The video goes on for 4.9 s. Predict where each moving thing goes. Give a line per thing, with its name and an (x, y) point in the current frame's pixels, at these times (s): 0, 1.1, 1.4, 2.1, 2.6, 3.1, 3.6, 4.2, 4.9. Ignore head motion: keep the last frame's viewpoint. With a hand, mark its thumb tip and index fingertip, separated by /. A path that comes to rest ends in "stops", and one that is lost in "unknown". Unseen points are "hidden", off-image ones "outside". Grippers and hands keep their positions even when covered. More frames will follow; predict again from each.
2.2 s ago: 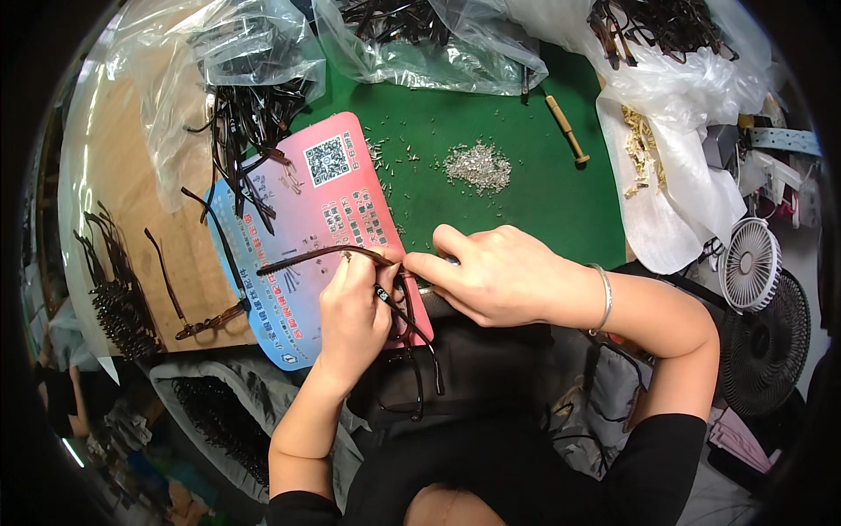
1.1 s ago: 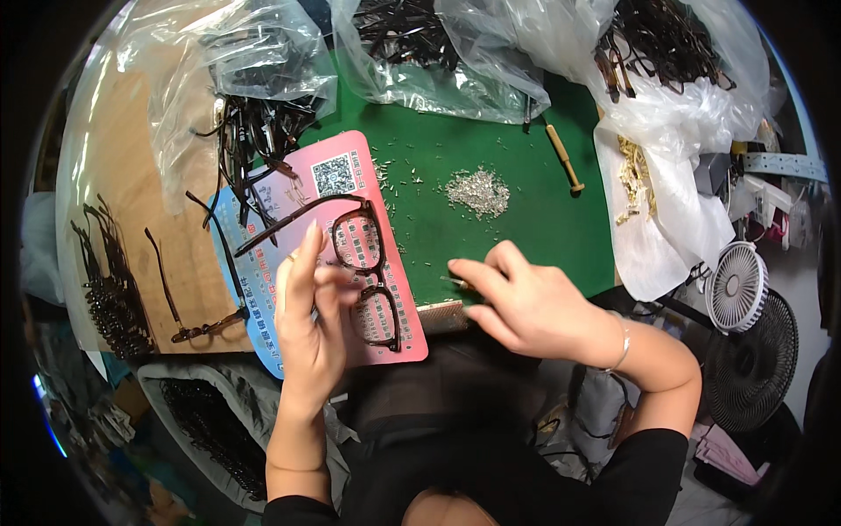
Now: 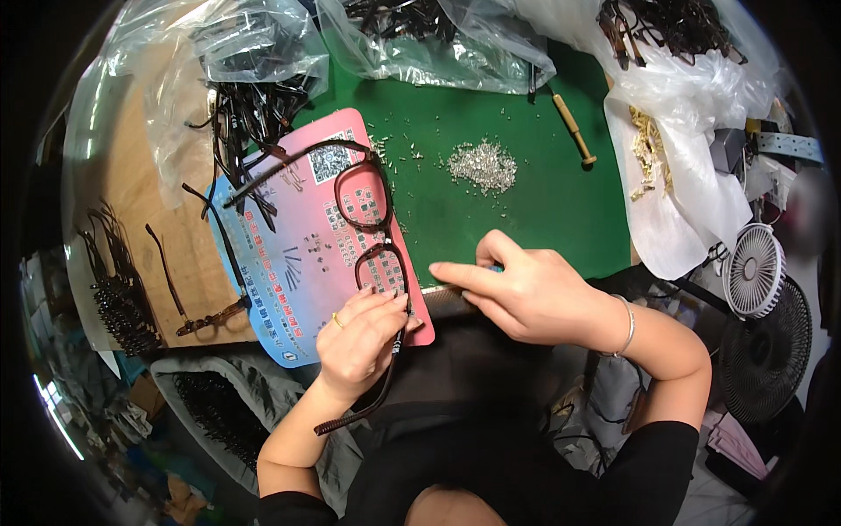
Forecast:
dark brown eyeglasses: (380, 237) (383, 229) (383, 229) (310, 351) (192, 364) (204, 345) (217, 325) stops
small screwdriver with blue cap: (481, 272) (448, 296) (452, 285) (455, 278) (479, 261) (478, 258) (504, 256) (630, 185) (537, 285)
dark eyeglass temple arm: hidden hidden hidden hidden hidden hidden hidden (380, 295) (472, 321)
left hand: (411, 317)/(403, 314) (400, 308)/(397, 307) (403, 310)/(401, 306) (422, 394)/(403, 383) (245, 287)/(236, 295) (210, 144)/(202, 135) (209, 137)/(211, 121) (387, 294)/(396, 263) (478, 331)/(492, 306)
right hand: (475, 294)/(447, 271) (457, 318)/(425, 298) (459, 312)/(433, 287) (464, 295)/(445, 261) (480, 278)/(468, 250) (474, 274)/(467, 248) (499, 271)/(495, 247) (627, 146)/(636, 152) (501, 306)/(500, 294)

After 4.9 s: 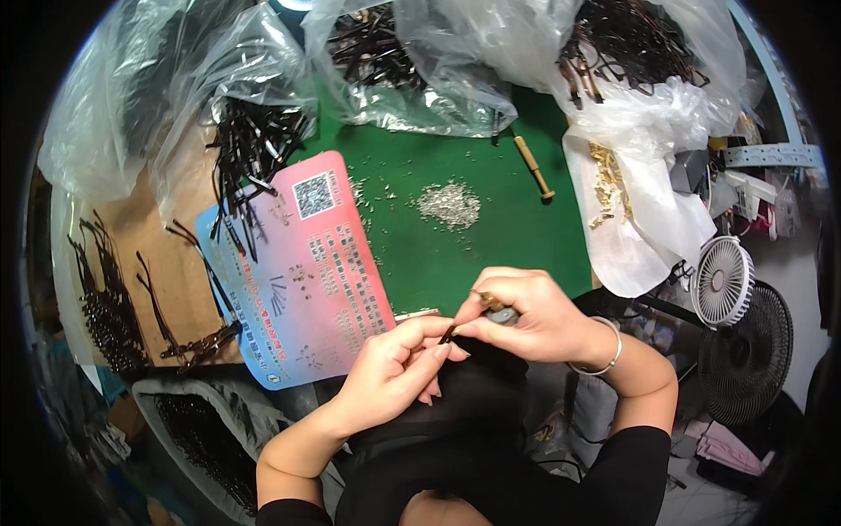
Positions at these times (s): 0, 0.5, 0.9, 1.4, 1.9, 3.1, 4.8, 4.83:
small screwdriver with blue cap: (497, 308) (485, 309) (466, 301) (503, 262) (499, 262) (438, 312) (480, 277) (477, 277)
dark eyeglass temple arm: (440, 342) (399, 383) (425, 344) (404, 309) (401, 317) (408, 301) hidden hidden
left hand: (446, 351)/(458, 329) (437, 358)/(458, 348) (429, 349)/(448, 318) (403, 306)/(409, 279) (404, 308)/(408, 288) (406, 302)/(406, 277) (400, 83)/(400, 67) (402, 84)/(401, 70)
right hand: (464, 327)/(464, 316) (460, 346)/(456, 335) (442, 328)/(450, 291) (490, 279)/(479, 241) (489, 279)/(474, 241) (441, 317)/(425, 301) (470, 292)/(463, 265) (475, 292)/(467, 266)

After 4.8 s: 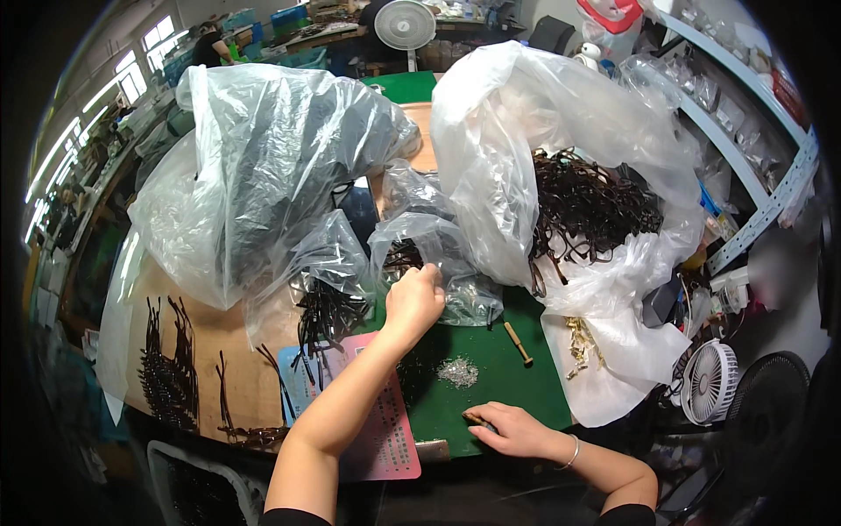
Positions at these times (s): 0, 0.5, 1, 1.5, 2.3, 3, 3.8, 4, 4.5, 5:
small screwdriver with blue cap: (480, 421) (581, 367) (579, 373) (555, 389) (497, 420) (472, 444) (497, 409) (496, 408) (445, 441) (443, 441)
dark eyeglass temple arm: hidden (389, 398) (405, 440) (429, 442) (465, 442) (446, 467) (423, 435) stops
left hand: (433, 288)/(432, 278) (395, 399)/(398, 381) (411, 435)/(416, 433) (443, 437)/(452, 433) (464, 451)/(472, 434) (448, 469)/(461, 450) (418, 438)/(427, 419) (417, 442)/(425, 425) (422, 441)/(426, 420) (420, 441)/(425, 418)
right hand: (477, 430)/(473, 414) (573, 370)/(580, 363) (583, 350)/(590, 347) (586, 346)/(591, 348) (472, 435)/(476, 434) (451, 464)/(461, 442) (486, 423)/(478, 397) (485, 422)/(476, 397) (451, 453)/(435, 435) (445, 451)/(438, 435)

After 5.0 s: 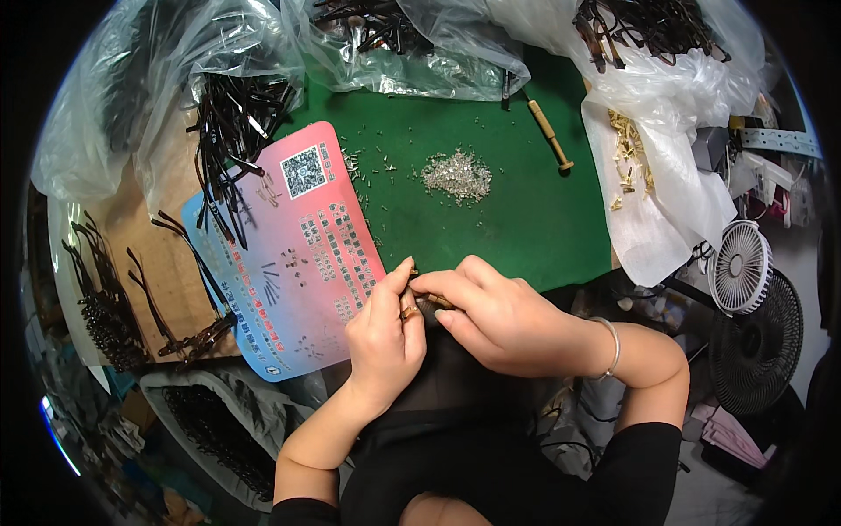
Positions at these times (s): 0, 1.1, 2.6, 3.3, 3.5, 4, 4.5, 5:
small screwdriver with blue cap: (442, 302) (433, 300) (496, 348) (442, 241) (417, 243) (438, 285) (480, 253) (456, 254)
dark brown eyeglass frame: hidden hidden (435, 320) (410, 328) (409, 331) (409, 352) (407, 344) (400, 347)
dark eyeglass temple arm: hidden hidden (270, 243) (265, 289) (278, 285) (348, 342) (351, 336) (344, 342)
dark eyeglass temple arm: (407, 296) (405, 286) (330, 297) (369, 319) (374, 317) (393, 329) (397, 328) (392, 323)
left hand: (404, 296)/(407, 260) (403, 292)/(409, 257) (326, 253)/(323, 253) (345, 265)/(350, 262) (351, 267)/(354, 262) (358, 298)/(375, 273) (368, 299)/(384, 269) (371, 295)/(385, 269)
right hand: (446, 318)/(433, 293) (441, 312)/(429, 288) (482, 362)/(469, 344) (420, 266)/(417, 243) (393, 269)/(387, 247) (447, 295)/(428, 251) (473, 274)/(447, 239) (466, 272)/(428, 240)

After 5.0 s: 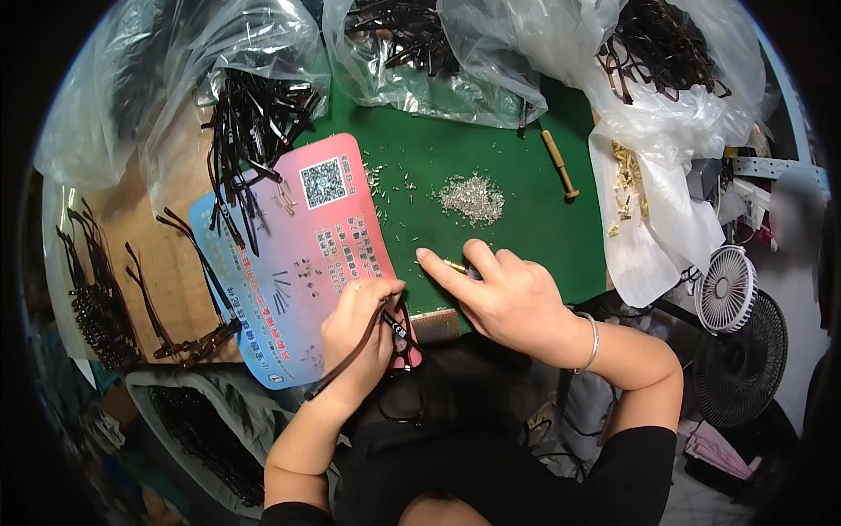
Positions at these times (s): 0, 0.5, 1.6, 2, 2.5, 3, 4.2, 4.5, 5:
small screwdriver with blue cap: (464, 271) (447, 301) (441, 286) (452, 286) (481, 274) (473, 273) (449, 322) (449, 323) (439, 316)
dark brown eyeglass frame: (407, 359) (401, 365) (406, 363) (381, 306) (375, 301) (365, 271) (370, 269) stops
dark eyeglass temple arm: (352, 352) (311, 285) (321, 283) (295, 269) (301, 246) (294, 213) (261, 191) (267, 191) (272, 184)
dark eyeglass temple arm: (399, 335) (394, 339) (395, 333) (407, 291) (402, 362) (397, 423) (354, 412) stops
left hand: (379, 307)/(396, 283) (378, 294)/(389, 281) (377, 293)/(387, 278) (332, 250)/(344, 216) (378, 351)/(371, 339) (396, 345)/(397, 336) (390, 338)/(387, 336) stops
right hand: (472, 289)/(439, 257) (440, 324)/(416, 304) (442, 305)/(436, 289) (442, 315)/(426, 276) (473, 293)/(448, 260) (473, 292)/(444, 261) (445, 346)/(414, 330) (446, 343)/(414, 328) (446, 338)/(416, 315)

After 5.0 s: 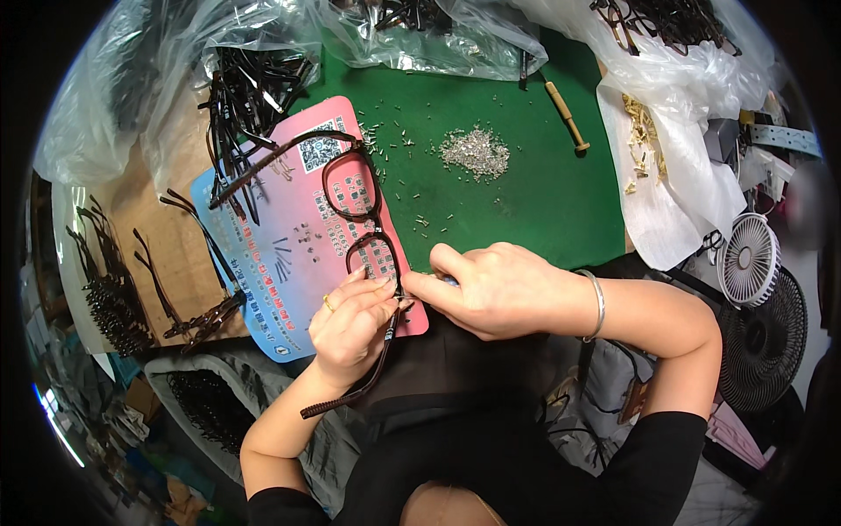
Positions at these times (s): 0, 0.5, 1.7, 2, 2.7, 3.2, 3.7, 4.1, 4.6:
small screwdriver with blue cap: (447, 280) (471, 265) (487, 261) (546, 237) (634, 177) (526, 258) (509, 284) (502, 275) (534, 210)
dark brown eyeglass frame: (374, 226) (377, 352) hidden hidden (212, 303) stops
dark eyeglass temple arm: hidden hidden (249, 178) (235, 253) (392, 279) (459, 323) (468, 335) (457, 322) (431, 268)
left hand: (404, 304)/(390, 306) (462, 373)/(417, 313) (243, 197)/(244, 179) (246, 248)/(227, 227) (398, 285)/(402, 240) (463, 328)/(475, 295) (471, 340)/(486, 320) (450, 324)/(469, 294) (425, 277)/(434, 246)
right hand: (455, 304)/(422, 279) (466, 286)/(449, 251) (475, 279)/(469, 248) (543, 247)/(540, 229) (634, 166)/(636, 160) (496, 294)/(493, 286) (486, 334)/(478, 302) (486, 303)/(491, 255) (520, 229)/(504, 193)

